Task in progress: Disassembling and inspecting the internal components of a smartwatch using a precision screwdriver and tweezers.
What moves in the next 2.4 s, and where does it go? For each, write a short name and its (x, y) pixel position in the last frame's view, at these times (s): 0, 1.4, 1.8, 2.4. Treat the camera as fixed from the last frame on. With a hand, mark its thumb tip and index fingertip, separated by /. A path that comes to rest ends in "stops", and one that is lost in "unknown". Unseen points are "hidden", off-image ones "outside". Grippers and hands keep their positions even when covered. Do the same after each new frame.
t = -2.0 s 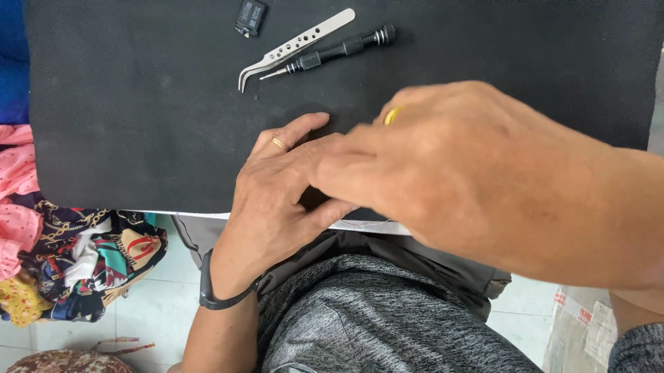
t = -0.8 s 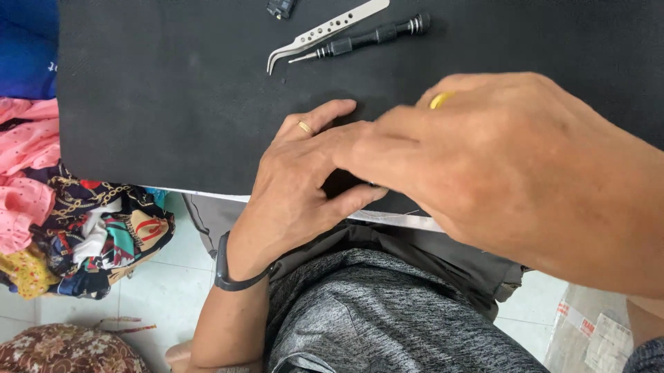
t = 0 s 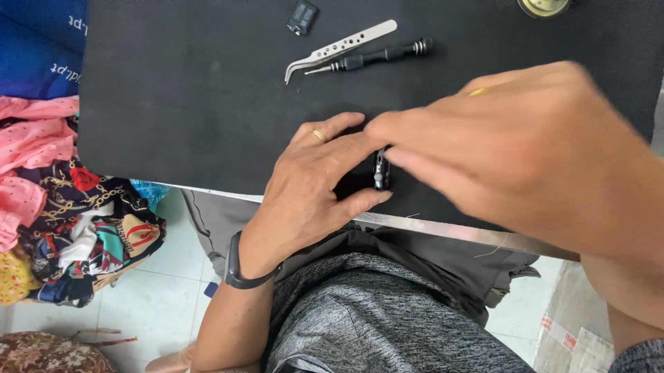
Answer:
gold precision screwdriver: (476, 93) hidden (545, 30) (529, 27)
opened smartwatch body with flex cables: (382, 171) (436, 144) (410, 146) (410, 146)
left hand: (388, 192)/(382, 135) (446, 162)/(444, 108) (301, 238)/(291, 218) (278, 194)/(274, 180)

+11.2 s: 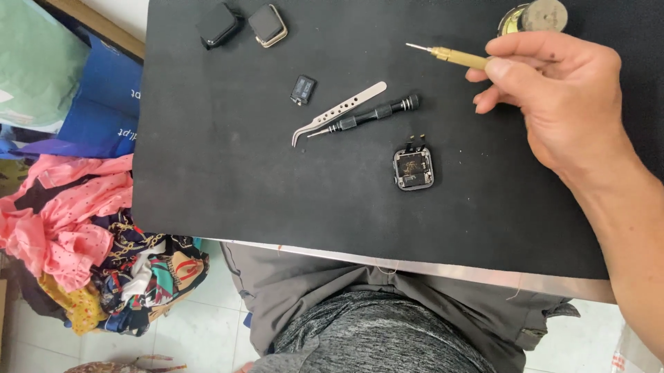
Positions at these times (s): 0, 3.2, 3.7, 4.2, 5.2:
gold precision screwdriver: (467, 60) (451, 85) (449, 83) (454, 77) (460, 78)
right hand: (490, 64)/(490, 51) (467, 96)/(459, 95) (463, 92)/(459, 86) (465, 86)/(458, 85) (469, 87)/(463, 87)

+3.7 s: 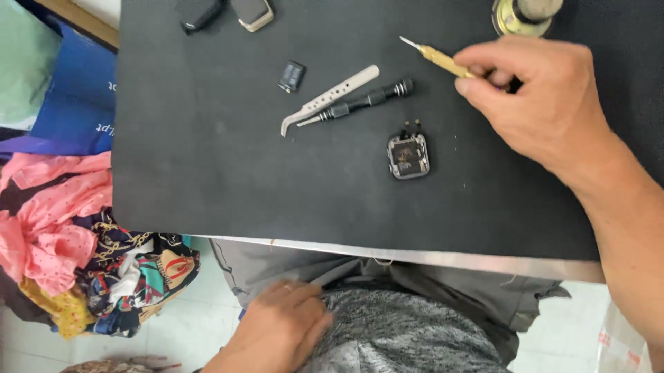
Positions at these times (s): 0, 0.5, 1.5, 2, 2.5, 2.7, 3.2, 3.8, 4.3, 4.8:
gold precision screwdriver: (452, 65) (454, 58) (455, 61) (457, 57) (453, 63) (466, 48) (496, 93) (536, 82) (505, 115) (454, 67)
opened smartwatch body with flex cables: (408, 155) (408, 155) (408, 155) (408, 155) (408, 155) (408, 155) (413, 156) (332, 37) (346, 20) (346, 20)
small black watch battery: (292, 77) (292, 77) (292, 77) (292, 77) (292, 77) (292, 77) (292, 77) (292, 77) (292, 77) (302, 66)
left hand: (325, 318)/(312, 326) outside (352, 181)/(344, 192) unknown
right hand: (465, 75)/(460, 69) (467, 69)/(460, 67) (471, 70)/(465, 69) (467, 69)/(463, 73) (468, 71)/(455, 70) (488, 52)/(473, 54) (513, 52)/(520, 28) (544, 11)/outside (476, 62)/(479, 15) (448, 75)/(437, 42)

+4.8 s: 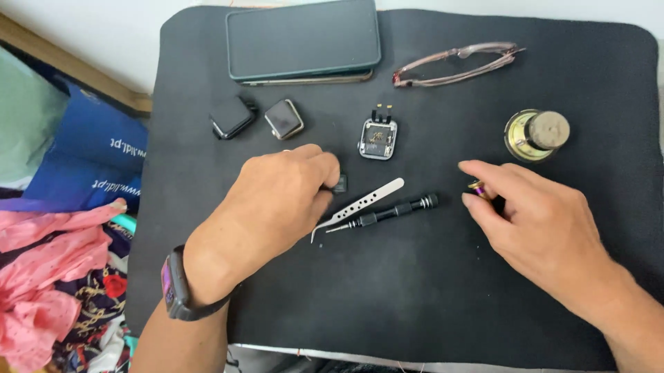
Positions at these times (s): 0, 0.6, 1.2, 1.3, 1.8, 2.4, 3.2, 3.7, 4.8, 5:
gold precision screwdriver: (479, 190) (496, 234) stops
opened smartwatch body with flex cables: (378, 139) (380, 142) (372, 149) (372, 150) (371, 152) (370, 155) (375, 152) (381, 146) (378, 141) (379, 139)
small black watch battery: (339, 183) (355, 164) (370, 146) (372, 147) (373, 145) (369, 153) (376, 146) (380, 140) hidden hidden
left hand: (313, 188)/(314, 190) (337, 177)/(339, 178) (357, 150)/(356, 166) (361, 148)/(351, 169) (359, 155)/(366, 152) (364, 157)/(355, 155) (366, 148)/(369, 158) (373, 148)/(380, 143) (359, 144)/(384, 129) (360, 142)/(381, 126)
right hand: (473, 196)/(463, 167) (393, 138)/(387, 131) (388, 154)/(369, 130) (389, 156)/(369, 133) (390, 157)/(368, 132) (389, 165)/(374, 140) (385, 152)/(378, 152) (388, 143)/(375, 144) (393, 149)/(378, 127) (395, 146)/(378, 125)

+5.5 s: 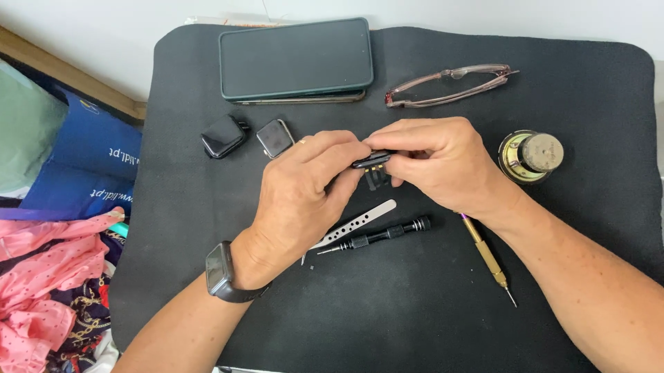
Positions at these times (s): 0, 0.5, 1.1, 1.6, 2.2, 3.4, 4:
opened smartwatch body with flex cables: (371, 161) (376, 156) (367, 156) (368, 162) (362, 153) (349, 183) (353, 179)
left hand: (356, 159)/(367, 149) (341, 148)/(355, 160) (327, 156)/(351, 147) (321, 147)/(355, 132) (345, 147)/(354, 125) (334, 175)/(365, 163) (338, 171)/(358, 157)
right hand: (392, 160)/(364, 146) (395, 140)/(381, 148) (390, 141)/(371, 144) (388, 155)/(374, 144) (385, 154)/(367, 132) (369, 186)/(358, 176) (367, 182)/(352, 171)

